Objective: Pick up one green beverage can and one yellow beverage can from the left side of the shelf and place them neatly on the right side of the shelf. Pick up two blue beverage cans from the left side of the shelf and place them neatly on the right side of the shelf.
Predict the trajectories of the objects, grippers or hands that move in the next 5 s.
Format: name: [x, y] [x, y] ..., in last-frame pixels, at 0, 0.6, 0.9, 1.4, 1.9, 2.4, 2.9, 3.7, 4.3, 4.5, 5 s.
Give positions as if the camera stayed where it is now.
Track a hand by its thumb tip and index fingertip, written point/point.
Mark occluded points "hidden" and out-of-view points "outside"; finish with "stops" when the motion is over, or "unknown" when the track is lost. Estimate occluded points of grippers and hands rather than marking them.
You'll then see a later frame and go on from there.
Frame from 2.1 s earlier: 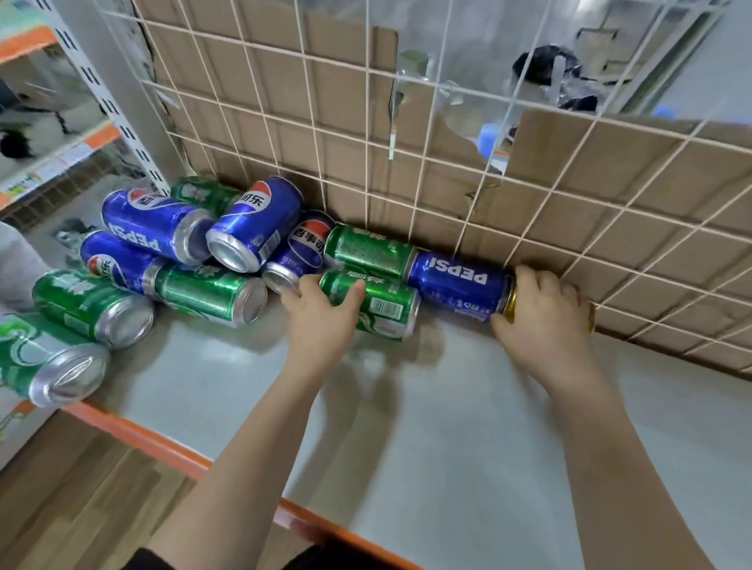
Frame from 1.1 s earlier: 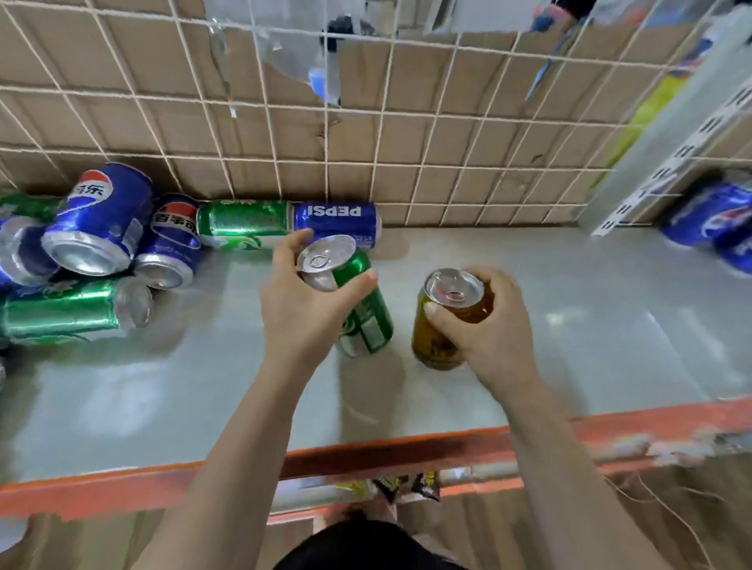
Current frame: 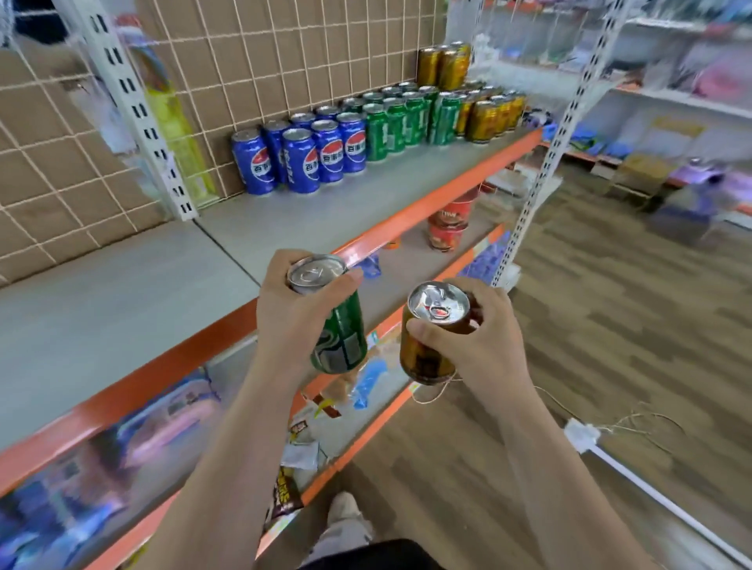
green Sprite can: [329, 315] [405, 182] [415, 167] [432, 143] [425, 126] stops
yellow Red Bull can: [432, 333] [478, 194] [480, 171] [501, 121] [512, 80] [494, 70] [476, 63] [466, 70] [474, 63] [474, 63] hidden
left hand: [358, 275]/[324, 266] [422, 142]/[397, 140] [432, 132]/[411, 128] [446, 110]/[420, 113] [440, 95]/[412, 103] [440, 110]/[421, 103] [441, 111]/[414, 107] [442, 111]/[418, 106] [436, 120]/[409, 113] [436, 134]/[408, 125] [415, 250]/[380, 257]
right hand: [402, 327]/[432, 288] [465, 184]/[478, 166] [465, 161]/[480, 145] [492, 121]/[496, 100] [513, 71]/[503, 59] [492, 60]/[488, 47] [472, 48]/[473, 41] [466, 53]/[464, 45] [468, 88]/[469, 65] [456, 114]/[449, 90] [429, 239]/[400, 224]

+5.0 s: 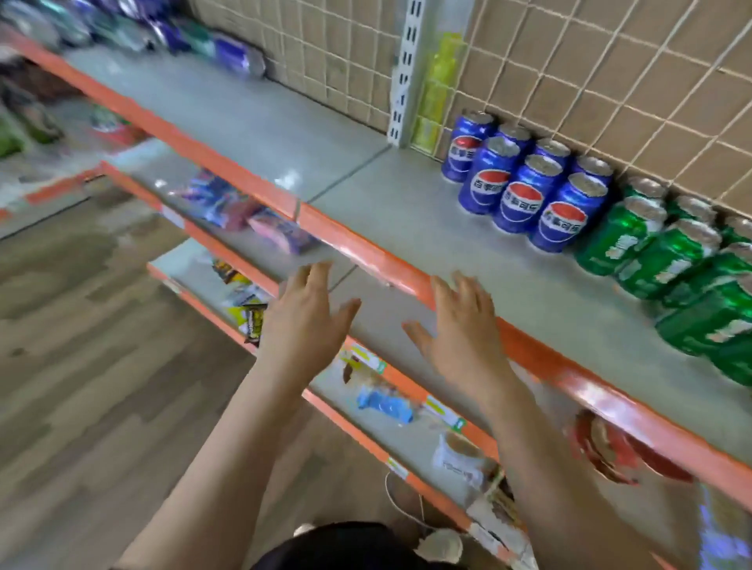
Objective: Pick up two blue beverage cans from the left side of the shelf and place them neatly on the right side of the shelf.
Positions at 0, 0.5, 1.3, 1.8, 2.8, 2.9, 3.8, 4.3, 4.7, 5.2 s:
blue Pepsi can: hidden hidden outside outside outside outside outside outside outside [139, 105]
blue Pepsi can: hidden [152, 0] [152, 0] [152, 0] [152, 0] [152, 0] outside outside [106, 17] [127, 132]
left hand: [353, 298]/[326, 259] [161, 294]/[130, 269] [68, 181]/[42, 179] outside outside outside outside outside outside [135, 72]/[161, 65]
right hand: [402, 327]/[433, 297] [208, 314]/[230, 273] [108, 186]/[130, 173] [36, 122]/[61, 116] [113, 5]/outside [121, 1]/outside outside outside outside [134, 80]/[158, 97]

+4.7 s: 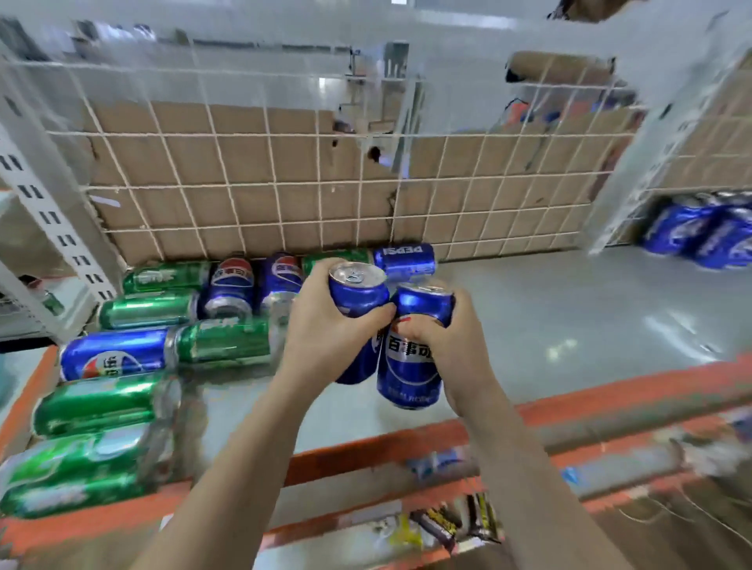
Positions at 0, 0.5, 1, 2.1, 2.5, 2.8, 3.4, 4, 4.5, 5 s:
blue Pepsi can: [357, 321] [735, 416] outside outside [749, 228] [724, 237] [719, 238] [703, 240] stops
blue Pepsi can: [415, 343] outside outside outside outside outside outside outside outside outside
left hand: [389, 310]/[360, 269] outside/[733, 347] outside outside [747, 218]/[736, 201] [727, 223]/[702, 207] [725, 241]/[698, 215] [720, 263]/[675, 227] outside/[733, 261] outside
right hand: [393, 328]/[416, 292] outside outside outside outside outside outside outside outside outside

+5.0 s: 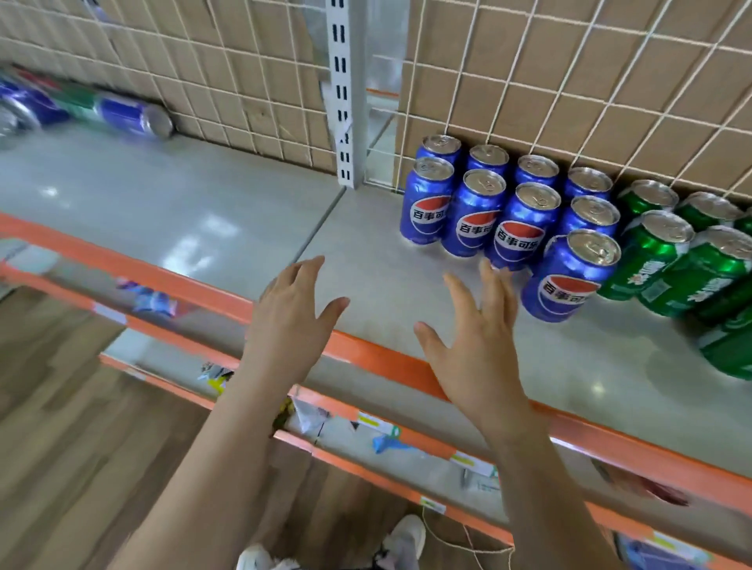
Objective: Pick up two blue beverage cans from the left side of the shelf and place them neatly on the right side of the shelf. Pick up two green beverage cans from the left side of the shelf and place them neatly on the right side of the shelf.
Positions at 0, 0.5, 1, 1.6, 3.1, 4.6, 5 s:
left hand: [343, 293]/[319, 250] outside outside outside outside outside outside
right hand: [417, 318]/[447, 266] [92, 378]/[118, 323] outside outside outside outside outside

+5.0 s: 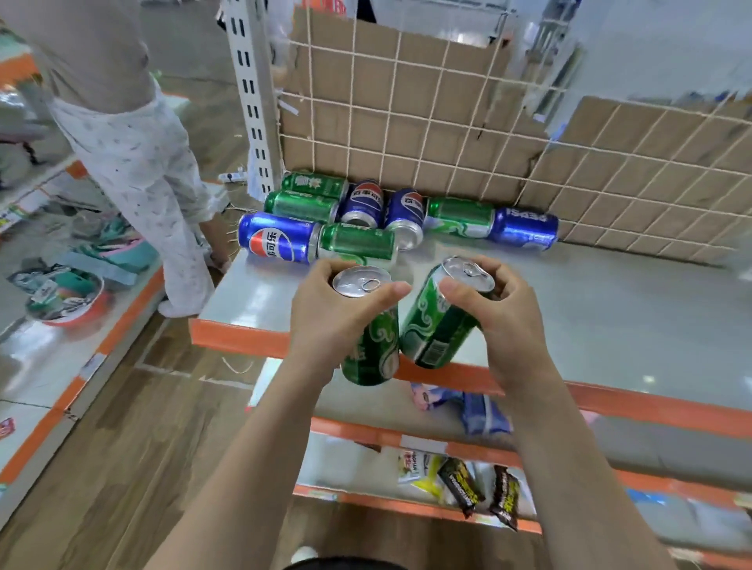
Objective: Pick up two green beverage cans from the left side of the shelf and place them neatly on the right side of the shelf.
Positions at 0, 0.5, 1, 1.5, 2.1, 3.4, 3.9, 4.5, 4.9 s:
green Sprite can: [368, 326] [730, 424] outside outside outside outside outside outside outside
green Sprite can: [444, 313] outside outside outside outside outside outside outside outside
left hand: [416, 288]/[369, 266] outside outside outside outside outside outside outside outside
right hand: [433, 285]/[457, 259] outside outside outside outside outside outside outside outside

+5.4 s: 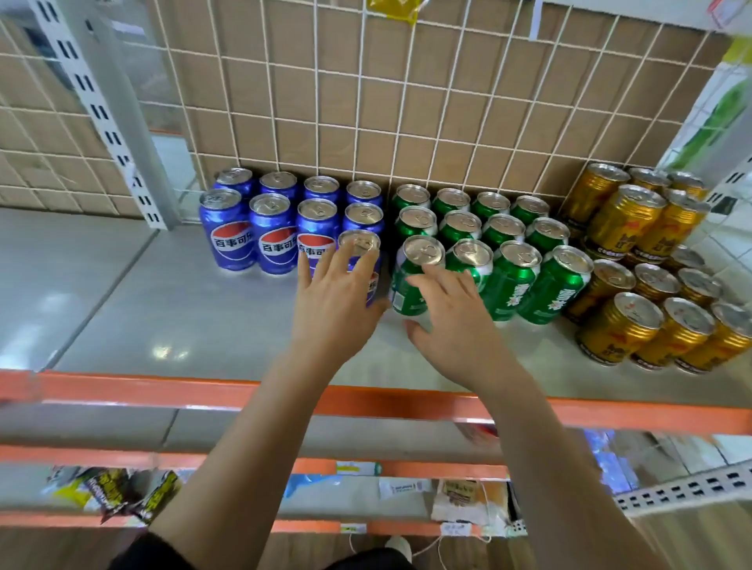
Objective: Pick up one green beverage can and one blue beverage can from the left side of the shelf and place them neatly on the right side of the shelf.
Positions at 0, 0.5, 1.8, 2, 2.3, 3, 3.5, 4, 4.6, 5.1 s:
left hand: [387, 292]/[372, 235] [48, 418]/outside outside outside outside outside outside outside outside outside
right hand: [405, 316]/[408, 270] [156, 398]/[157, 339] outside outside outside outside outside outside outside outside

